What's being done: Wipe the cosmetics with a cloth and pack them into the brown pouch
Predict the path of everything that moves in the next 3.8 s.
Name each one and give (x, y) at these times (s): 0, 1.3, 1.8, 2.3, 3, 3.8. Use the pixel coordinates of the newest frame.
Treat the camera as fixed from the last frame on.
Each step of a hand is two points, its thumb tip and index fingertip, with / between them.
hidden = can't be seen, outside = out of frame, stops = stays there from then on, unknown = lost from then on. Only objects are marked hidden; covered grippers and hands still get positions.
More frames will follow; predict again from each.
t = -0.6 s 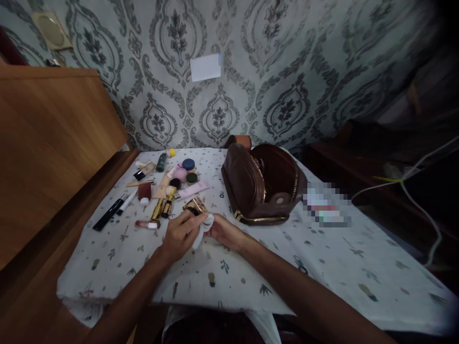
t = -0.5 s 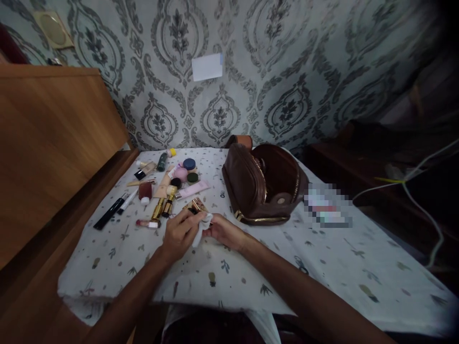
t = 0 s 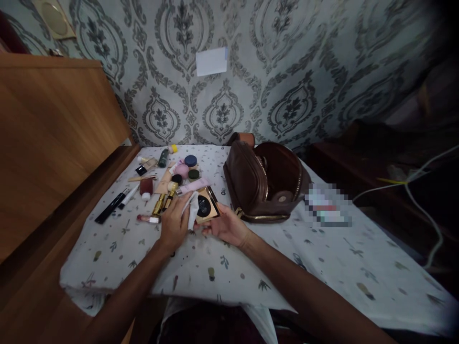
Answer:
white cloth: (192, 209) (184, 213) (189, 216) (194, 220) (200, 224) (205, 226)
gold and black compact: (205, 205) (210, 208) (262, 162) (279, 147) (268, 162) (266, 166)
left hand: (187, 206)/(193, 192) (186, 199)/(184, 192) (189, 199)/(187, 192) unknown
right hand: (214, 202)/(200, 213) (214, 214)/(219, 216) (270, 168)/(270, 174) (287, 158)/(279, 145) (275, 169)/(267, 160) (279, 176)/(264, 164)

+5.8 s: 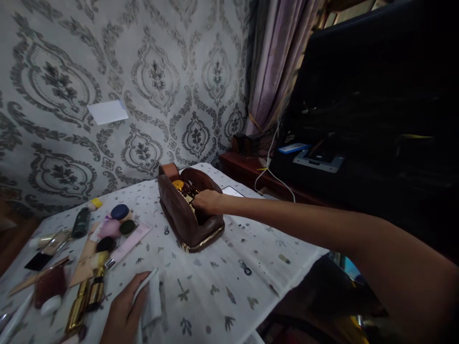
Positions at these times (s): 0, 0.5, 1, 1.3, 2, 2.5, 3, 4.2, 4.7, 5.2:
white cloth: (152, 298) (151, 299) (147, 301) (144, 291) (131, 284) outside (40, 310) outside outside (99, 328)
foundation bottle with black cap: (47, 252) (47, 252) (47, 252) (47, 252) (47, 252) (47, 252) (43, 251) (134, 288) (130, 296) (133, 293)
left hand: (147, 286)/(150, 273) (149, 285)/(152, 273) (146, 283)/(150, 273) (139, 280)/(146, 267) (129, 295)/(139, 276) (11, 286)/(19, 278) (45, 270)/(33, 267) (126, 307)/(126, 286) (119, 307)/(121, 295) (125, 309)/(124, 290)

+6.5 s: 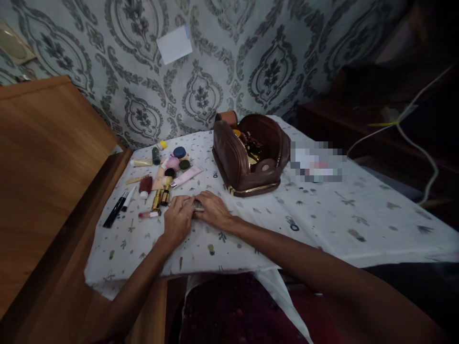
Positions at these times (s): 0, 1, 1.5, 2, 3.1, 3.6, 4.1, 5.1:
white cloth: hidden (176, 222) (190, 200) (206, 201) (185, 197) (208, 201) (179, 198) (205, 200)
foundation bottle with black cap: (197, 205) (194, 204) (193, 200) (190, 192) (198, 200) (194, 192) (196, 198) (195, 190)
left hand: (191, 206)/(196, 196) (178, 196)/(184, 192) (189, 202)/(195, 197) (200, 214)/(211, 208) (184, 199)/(189, 194) (201, 215)/(212, 208) (177, 197)/(182, 189) (196, 213)/(208, 207)
right hand: (194, 211)/(192, 203) (194, 198)/(188, 196) (200, 189)/(196, 192) (201, 187)/(193, 189) (197, 192)/(194, 192) (201, 187)/(197, 192) (194, 196)/(191, 195) (198, 190)/(199, 192)

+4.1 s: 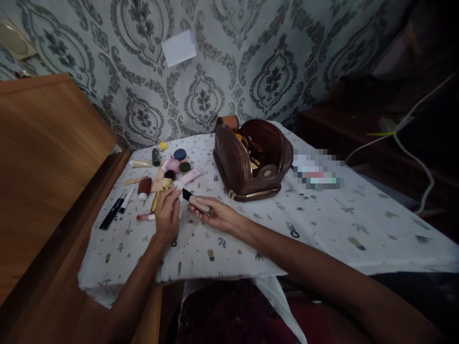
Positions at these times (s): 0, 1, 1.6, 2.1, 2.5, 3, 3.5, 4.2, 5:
white cloth: (179, 202) (206, 204) (194, 200) (193, 200) (213, 212) (187, 201) (201, 206) (212, 209) (187, 208)
foundation bottle with black cap: (196, 202) (195, 193) (198, 201) (200, 202) (196, 196) (200, 204) (201, 200) (203, 195) (200, 201)
left hand: (177, 200)/(182, 192) (197, 217)/(209, 211) (187, 211)/(199, 203) (186, 208)/(196, 198) (202, 224)/(216, 216) (182, 208)/(187, 191) (192, 214)/(203, 199) (204, 222)/(217, 215) (184, 210)/(194, 206)
right hand: (194, 199)/(192, 198) (199, 193)/(199, 196) (197, 194)/(199, 195) (198, 193)/(197, 195) (201, 187)/(199, 197) (196, 194)/(194, 198) unknown

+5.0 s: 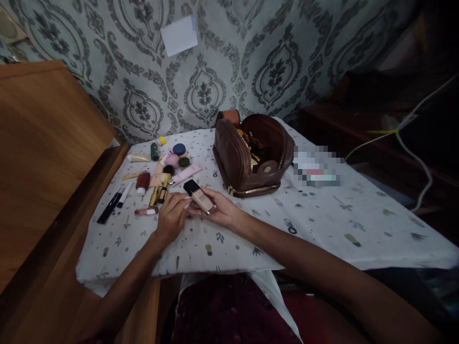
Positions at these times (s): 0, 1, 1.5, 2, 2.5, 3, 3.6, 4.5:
white cloth: (186, 204) (190, 230) (212, 199) (232, 194) (232, 201) stops
foundation bottle with black cap: (199, 197) (202, 190) (224, 181) (254, 176) (280, 124) (274, 143) (273, 148) hidden
left hand: (183, 205)/(193, 201) (204, 205)/(202, 196) (222, 194)/(223, 189) (241, 195)/(244, 177) (231, 199)/(237, 193) (230, 201)/(237, 194) (230, 201)/(237, 195) (231, 198)/(237, 201)
right hand: (199, 188)/(194, 191) (197, 191)/(198, 177) (225, 185)/(221, 170) (257, 176)/(249, 170) (278, 137)/(274, 131) (277, 149)/(270, 143) (276, 152)/(269, 144) (277, 148)/(263, 144)

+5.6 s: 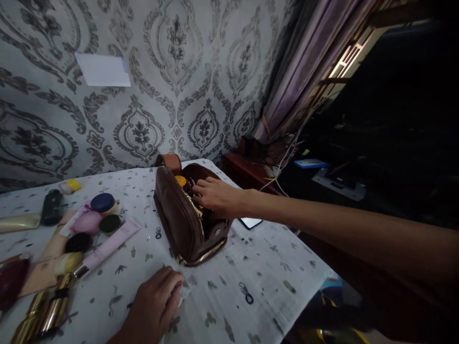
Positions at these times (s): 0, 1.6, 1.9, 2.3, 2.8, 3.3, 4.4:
white cloth: (181, 294) (156, 329) (96, 320) outside outside outside outside
dark red tube with white cap: (11, 280) (11, 280) (11, 280) (11, 280) (6, 275) outside (111, 314)
left hand: (178, 286)/(187, 288) (166, 298)/(171, 303) (105, 303)/(115, 300) outside (0, 289)/outside outside (53, 337)/(90, 298)
right hand: (208, 214)/(199, 202) (216, 217)/(226, 223) (189, 265)/(193, 264) (138, 324)/(144, 337) (109, 332)/(105, 343) (115, 331)/(106, 335) outside/(100, 342)

